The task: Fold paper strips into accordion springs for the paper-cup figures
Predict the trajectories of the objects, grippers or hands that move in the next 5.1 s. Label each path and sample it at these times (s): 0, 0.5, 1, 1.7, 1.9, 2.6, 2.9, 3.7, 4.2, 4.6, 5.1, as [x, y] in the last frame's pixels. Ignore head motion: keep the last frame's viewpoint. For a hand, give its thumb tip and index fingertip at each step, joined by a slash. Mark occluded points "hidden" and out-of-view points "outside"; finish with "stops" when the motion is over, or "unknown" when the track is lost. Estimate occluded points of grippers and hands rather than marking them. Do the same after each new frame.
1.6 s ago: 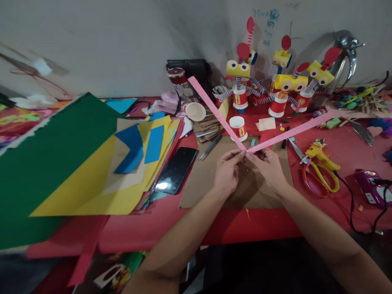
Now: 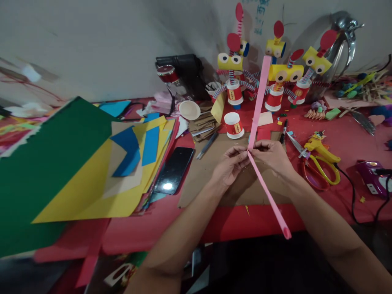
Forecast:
joined pink paper strips: [250, 149] [243, 146] [244, 145] [241, 147] [240, 149] [243, 148] [246, 148] stops
left hand: [248, 153]/[243, 151] [243, 146]/[239, 142] [244, 147]/[240, 145] [243, 147]/[238, 147] [241, 147]/[236, 147] [243, 149]/[239, 148] [247, 151]/[244, 143] [244, 151]/[246, 150] [249, 156]/[247, 148] [244, 152]/[244, 149] [247, 152]/[247, 148]
right hand: [246, 151]/[249, 151] [242, 154]/[242, 144] [247, 144]/[245, 144] [243, 149]/[241, 149] [240, 152]/[238, 149] [243, 150]/[242, 149] [246, 148]/[244, 152] [245, 149]/[245, 153] [244, 149]/[246, 151] [241, 152]/[243, 152] [244, 152]/[247, 154]

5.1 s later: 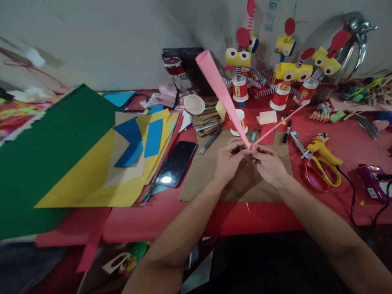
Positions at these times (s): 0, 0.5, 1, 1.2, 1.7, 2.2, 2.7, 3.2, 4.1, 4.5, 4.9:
left hand: [251, 150]/[250, 146] [250, 150]/[249, 146] [252, 149]/[252, 141] [249, 146]/[247, 143] [249, 147]/[247, 143] [251, 149]/[247, 146] [247, 147]/[241, 144] [251, 144]/[249, 142] [250, 145]/[247, 143] stops
right hand: [249, 149]/[251, 152] [248, 148]/[250, 152] [248, 146]/[249, 148] [248, 146]/[249, 148] [250, 145]/[251, 149] [247, 148]/[249, 150] [242, 153]/[242, 152] [250, 143]/[247, 148] [250, 144]/[249, 148] [249, 145]/[248, 147] [245, 148]/[247, 145]

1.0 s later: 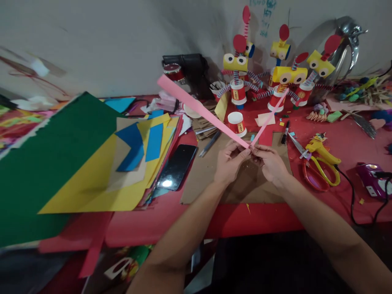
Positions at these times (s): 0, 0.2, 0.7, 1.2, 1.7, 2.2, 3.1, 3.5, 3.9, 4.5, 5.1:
left hand: [251, 151]/[250, 143] [248, 148]/[246, 144] [247, 148]/[246, 145] [250, 150]/[246, 147] [246, 149]/[240, 146] [250, 145]/[248, 144] [249, 146]/[245, 145] [248, 148]/[244, 147] [248, 147]/[244, 147] [250, 152]/[245, 148] [248, 151]/[246, 142]
right hand: [247, 147]/[248, 150] [247, 148]/[248, 150] [249, 146]/[250, 150] [246, 149]/[248, 152] [241, 155]/[241, 153] [249, 145]/[246, 150] [249, 146]/[248, 149] [248, 146]/[247, 149] [244, 149]/[245, 146] [249, 147]/[250, 149] [246, 148]/[247, 152]

